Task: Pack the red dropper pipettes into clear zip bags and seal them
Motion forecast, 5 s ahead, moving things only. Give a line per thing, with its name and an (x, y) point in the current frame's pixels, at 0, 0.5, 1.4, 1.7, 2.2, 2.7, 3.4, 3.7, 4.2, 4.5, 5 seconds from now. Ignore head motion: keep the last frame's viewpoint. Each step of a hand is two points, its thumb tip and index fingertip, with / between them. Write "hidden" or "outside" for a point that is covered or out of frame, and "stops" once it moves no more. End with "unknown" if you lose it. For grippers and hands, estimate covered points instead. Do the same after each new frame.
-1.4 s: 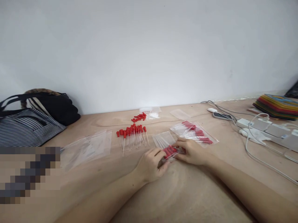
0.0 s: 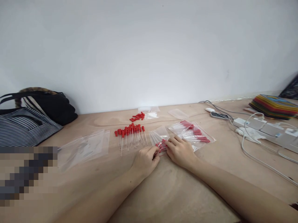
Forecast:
left hand: (155, 155)/(159, 155) (155, 154)/(159, 153) (154, 154)/(159, 155) (154, 154)/(160, 149) (153, 154)/(160, 149) (154, 152)/(159, 151) (152, 152)/(157, 151) (155, 152)/(156, 154) (153, 148)/(156, 147) (152, 147)/(155, 150) (156, 148)/(158, 147)

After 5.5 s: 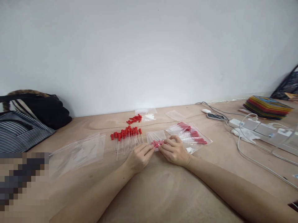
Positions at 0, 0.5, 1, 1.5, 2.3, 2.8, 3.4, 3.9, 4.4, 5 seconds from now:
clear zip bag of red droppers: (156, 140) (156, 140) (157, 141) (168, 125) (179, 130) stops
clear zip bag: (175, 115) (175, 115) (175, 115) (174, 115) (172, 115) (170, 103) (139, 160) (131, 171) (129, 174) (130, 176)
left hand: (154, 150)/(156, 152) (154, 151)/(157, 152) (151, 149)/(150, 152) (138, 161)/(143, 156) (138, 173)/(142, 175) (138, 175)/(143, 176) (133, 167)/(132, 154) (140, 185)/(141, 163) (145, 191)/(145, 160) (149, 201)/(141, 157)
right hand: (160, 148)/(160, 150) (159, 151)/(158, 151) (168, 146)/(169, 148) (182, 116)/(183, 121) (172, 119)/(172, 119) (169, 109)/(169, 108) (147, 180)/(145, 162) (151, 167)/(149, 170) (145, 174)/(143, 176) (140, 184)/(140, 177)

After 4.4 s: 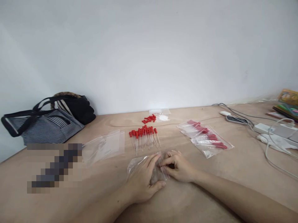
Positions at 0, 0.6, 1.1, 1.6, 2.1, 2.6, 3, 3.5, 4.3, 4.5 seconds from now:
bunch of red dropper pipettes: hidden hidden hidden (156, 136) (164, 138) (169, 147) (174, 157) (173, 154) (166, 162) (166, 164)
left hand: (163, 184)/(162, 156) (167, 194)/(158, 153) (156, 180)/(155, 151) (156, 180)/(154, 152) (155, 179)/(154, 151) (161, 181)/(156, 149) (169, 186)/(161, 151) (168, 185)/(160, 150) (165, 184)/(159, 151) (164, 184)/(158, 150)
right hand: (162, 169)/(159, 170) (158, 178)/(157, 171) (151, 134)/(158, 130) (153, 135)/(159, 130) (162, 139)/(163, 138) unknown

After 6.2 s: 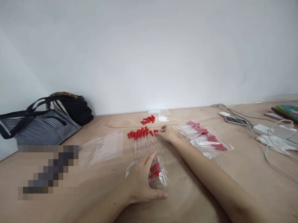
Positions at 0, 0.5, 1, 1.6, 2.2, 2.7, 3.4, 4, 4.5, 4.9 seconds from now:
pair of red dropper pipettes: (159, 138) (171, 142) (181, 154) (168, 165) (158, 169) hidden hidden hidden hidden hidden
red dropper pipette: (154, 138) (154, 138) (154, 138) (154, 138) (154, 138) (154, 138) (167, 145) (180, 152) (166, 166) (158, 173)
left hand: (165, 198)/(157, 153) (158, 188)/(157, 155) (161, 183)/(159, 155) (161, 184)/(159, 155) (161, 184)/(160, 155) (161, 183)/(159, 155) (157, 188)/(156, 155) (160, 181)/(160, 155) stops
right hand: (158, 134)/(161, 130) (164, 139)/(167, 136) (180, 146)/(182, 146) (170, 159)/(170, 158) (167, 171)/(162, 165) (158, 169)/(155, 170) unknown

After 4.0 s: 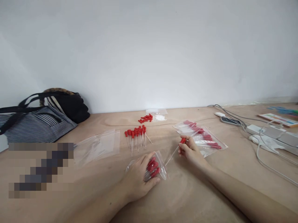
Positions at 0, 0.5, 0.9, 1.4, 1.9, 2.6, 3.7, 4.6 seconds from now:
clear zip bag: (149, 168) (149, 167) (148, 168) (146, 167) (153, 170) (175, 170) (164, 149) (165, 147)
red dropper pipette: (176, 151) (162, 164) (154, 170) hidden hidden hidden hidden hidden
left hand: (155, 179)/(156, 154) (156, 178)/(156, 153) (158, 178)/(156, 153) (157, 175)/(154, 153) (160, 187)/(159, 158) (175, 177)/(179, 161) (158, 161)/(161, 161) (158, 159)/(162, 161)
right hand: (179, 143)/(181, 137) (168, 155)/(165, 155) (160, 169)/(160, 170) (159, 173)/(165, 172) (163, 166)/(162, 169) (189, 173)/(191, 173) (176, 159)/(170, 157) (169, 132)/(168, 131)

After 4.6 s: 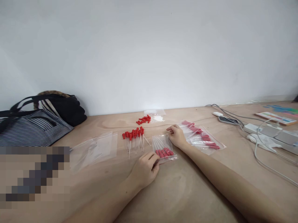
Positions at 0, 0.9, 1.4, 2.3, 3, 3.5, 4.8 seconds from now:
right hand: (168, 134)/(166, 132) (170, 157)/(166, 153) (165, 156)/(166, 154) (176, 156)/(174, 157) (174, 155)/(172, 156) (177, 153)/(174, 155) (171, 154)/(170, 157)

